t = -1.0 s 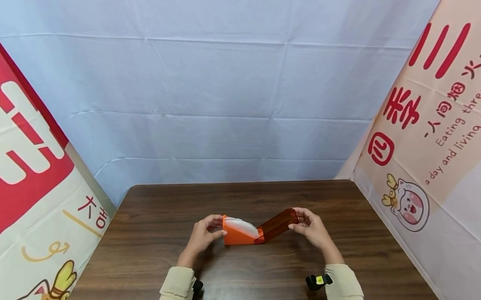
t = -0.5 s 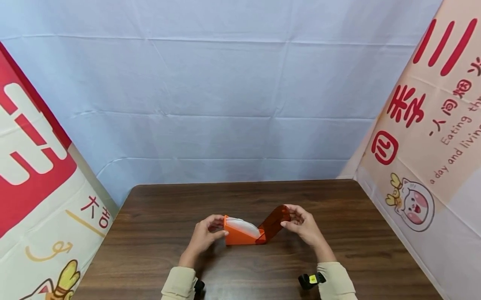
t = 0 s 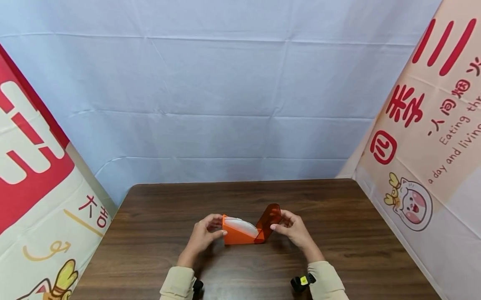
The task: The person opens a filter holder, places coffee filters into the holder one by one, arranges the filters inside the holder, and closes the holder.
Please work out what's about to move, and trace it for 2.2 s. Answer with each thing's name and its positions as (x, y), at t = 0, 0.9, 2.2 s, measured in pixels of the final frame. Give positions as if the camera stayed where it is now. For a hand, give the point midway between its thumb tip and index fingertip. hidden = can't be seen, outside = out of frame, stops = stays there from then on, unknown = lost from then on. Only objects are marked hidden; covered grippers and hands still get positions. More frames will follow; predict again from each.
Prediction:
right hand: (278, 220) (268, 221) (254, 225)

